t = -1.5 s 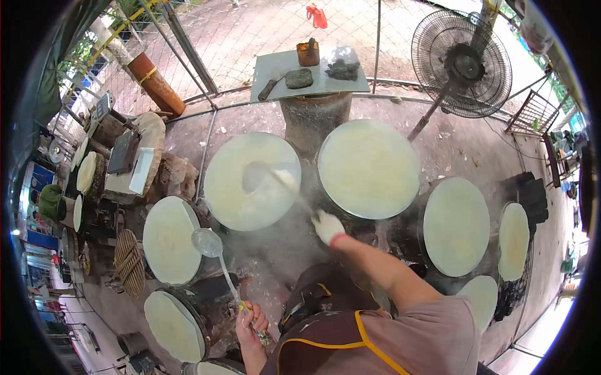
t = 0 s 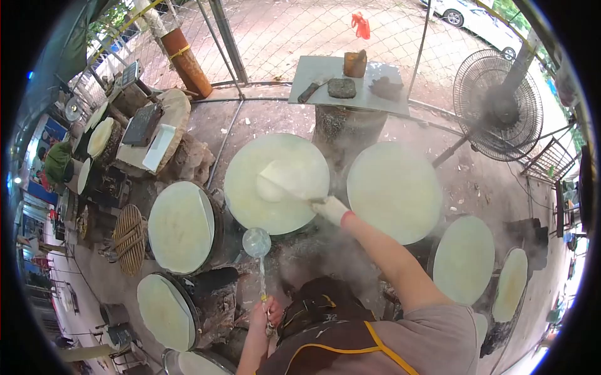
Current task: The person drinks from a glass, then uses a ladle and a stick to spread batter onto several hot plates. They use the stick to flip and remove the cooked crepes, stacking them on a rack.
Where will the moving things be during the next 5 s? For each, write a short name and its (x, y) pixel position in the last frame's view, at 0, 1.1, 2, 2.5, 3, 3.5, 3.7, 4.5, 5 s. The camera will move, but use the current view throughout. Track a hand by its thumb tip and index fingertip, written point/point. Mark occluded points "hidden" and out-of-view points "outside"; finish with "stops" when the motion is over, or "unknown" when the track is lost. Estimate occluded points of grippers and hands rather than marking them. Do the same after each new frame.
long-handled metal ladle: (261, 267) (227, 280) outside (157, 355) (149, 345) (157, 367) (158, 370) outside outside
long flat spreading stick: (296, 195) (281, 252) (128, 284) (198, 192) (180, 189) (73, 225) (71, 225) (126, 280) (193, 374)
large round crepe: (165, 312) (165, 312) (152, 321) (183, 229) (178, 231) (121, 243) (116, 237) (130, 242) (130, 242)
large round crepe: (179, 227) (179, 227) (179, 227) (167, 234) (152, 243) (135, 254) hidden hidden hidden
left hand: (269, 298)/(270, 306) (239, 305)/(241, 312) outside (167, 365)/(168, 366) (160, 358)/(160, 356) (168, 374)/(168, 374) outside outside outside
right hand: (313, 207)/(312, 202) (293, 261)/(290, 254) (143, 304)/(149, 301) (201, 209)/(206, 209) (182, 204)/(189, 203) (90, 235)/(94, 226) (83, 224)/(85, 216) (129, 268)/(126, 263) (196, 370)/(196, 367)

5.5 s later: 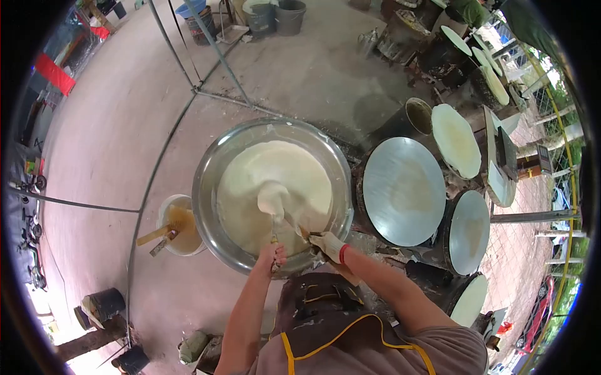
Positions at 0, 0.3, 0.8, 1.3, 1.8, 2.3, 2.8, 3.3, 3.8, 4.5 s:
long-handled metal ladle: (273, 223) (259, 124) (414, 256) (511, 271) (485, 245) (487, 219) (487, 206) (479, 205) (468, 213) (462, 216)
long flat spreading stick: (305, 234) (319, 175) (434, 233) (464, 294) (478, 273) (479, 248) (487, 255) (483, 236) (485, 249) (478, 256)
left hand: (280, 242)/(276, 246) (263, 183)/(269, 200) (401, 281)/(396, 287) (497, 288)/(497, 286) (472, 254)/(474, 248) (472, 224)/(475, 217) (469, 207)/(479, 202) (461, 205)/(472, 200) (451, 228)/(460, 217) (450, 247)/(448, 240)
right hand: (310, 235)/(308, 242) (333, 178)/(321, 184) (429, 257)/(430, 241) (457, 317)/(459, 310) (467, 285)/(467, 284) (472, 257)/(471, 255) (480, 260)/(477, 259) (481, 246)/(478, 244) (487, 256)/(483, 254) (482, 271)/(478, 270)

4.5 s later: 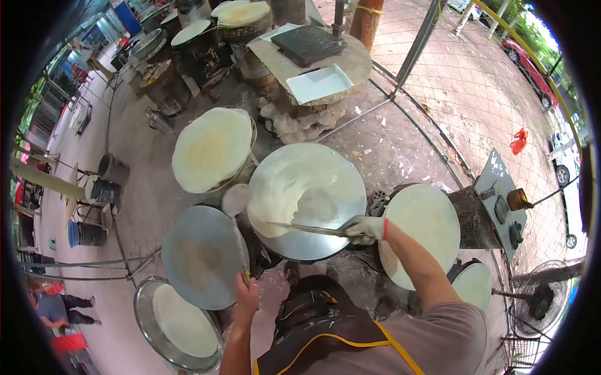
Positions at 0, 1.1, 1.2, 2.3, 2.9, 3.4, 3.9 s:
long-handled metal ladle: (239, 234) (273, 269) (263, 276) (169, 313) (223, 325) (265, 318) (263, 308)
long flat spreading stick: (319, 230) (319, 238) (330, 244) (282, 278) (325, 264) (334, 280) (353, 248)
left hand: (250, 280)/(244, 274) (271, 315)/(265, 302) (262, 316)/(255, 304) (187, 345)/(187, 337) (241, 358)/(241, 349) (281, 355)/(279, 347) (269, 343)/(268, 336)
right hand: (347, 234)/(343, 237) (345, 249)/(341, 249) (347, 265)/(342, 260) (276, 287)/(282, 284) (326, 285)/(330, 277) (348, 298)/(349, 290) (352, 267)/(355, 256)

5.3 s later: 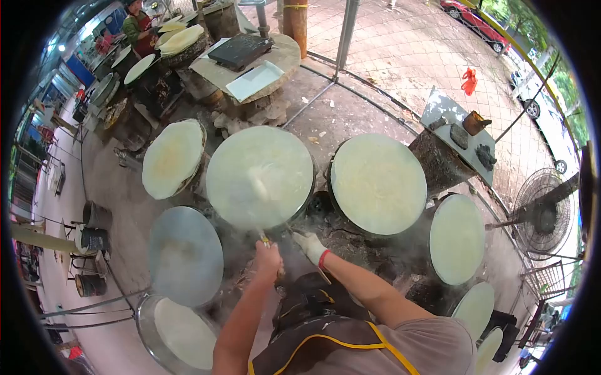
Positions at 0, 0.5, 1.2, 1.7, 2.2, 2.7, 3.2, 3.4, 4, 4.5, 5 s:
long-handled metal ladle: (258, 227) (232, 243) (175, 249) (154, 253) (144, 266) (146, 283) (139, 301) (140, 318) (173, 359) (183, 360) (189, 366)
long flat spreading stick: (289, 228) (282, 227) (214, 247) (191, 246) (177, 252) (175, 258) (169, 268) (167, 259) (179, 258) (190, 256) (190, 267)
left hand: (273, 243)/(270, 245) (239, 272)/(243, 268) (188, 277)/(182, 272) (163, 283)/(158, 276) (153, 298)/(144, 284) (155, 319)/(147, 305) (163, 334)/(154, 326) (165, 337)/(160, 331) (195, 364)/(193, 363) (204, 366)/(203, 365) (209, 373)/(207, 370)
right hand: (294, 234)/(291, 232) (293, 232)/(291, 225) (229, 267)/(232, 258) (202, 266)/(207, 259) (187, 264)/(189, 257) (180, 267)/(186, 264) (178, 263)/(179, 262) (177, 262)/(179, 260) (197, 257)/(200, 257) (194, 250)/(197, 251) (196, 269)/(200, 269)

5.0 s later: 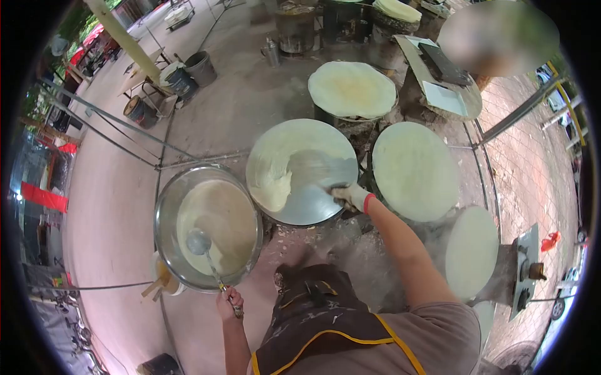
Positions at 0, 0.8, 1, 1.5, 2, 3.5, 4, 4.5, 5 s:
long-handled metal ladle: (212, 266) (178, 276) (178, 273) (186, 278) (233, 277) (246, 264) (251, 258) (270, 259) (276, 263)
long flat spreading stick: (324, 187) (260, 222) (270, 231) (286, 234) (322, 236) (337, 190) (322, 200) (332, 188) (336, 186)
left hand: (228, 289)/(227, 284) (180, 302)/(183, 298) (179, 301)/(182, 298) (188, 301)/(191, 299) (237, 307)/(242, 303) (249, 313)/(247, 306) (246, 303)/(247, 295) (271, 300)/(271, 294) (278, 294)/(277, 299)
right hand: (332, 195)/(331, 197) (245, 243)/(253, 243) (264, 244)/(264, 242) (279, 249)/(282, 247) (326, 261)/(325, 261) (339, 208)/(342, 201) (327, 218)/(329, 213) (341, 195)/(342, 192) (344, 192)/(343, 188)

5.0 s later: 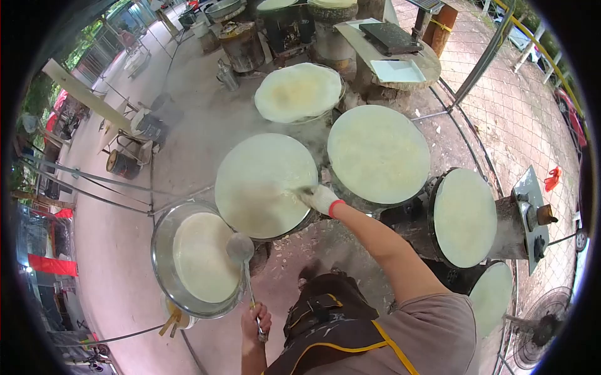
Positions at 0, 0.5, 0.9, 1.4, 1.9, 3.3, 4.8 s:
long-handled metal ladle: (248, 277) (251, 238) (226, 250) (344, 321) outside outside outside
long flat spreading stick: (293, 192) (278, 228) (271, 242) (425, 347) outside outside outside
large round crepe: (457, 374) (457, 374) (457, 374) (457, 374) outside outside hidden
left hand: (257, 306)/(257, 311) (266, 254)/(265, 257) (229, 280)/(227, 286) (320, 335)/(310, 340) outside outside outside
right hand: (301, 195)/(302, 191) (292, 254)/(290, 251) (286, 258)/(289, 248) (399, 362)/(399, 357) outside outside outside

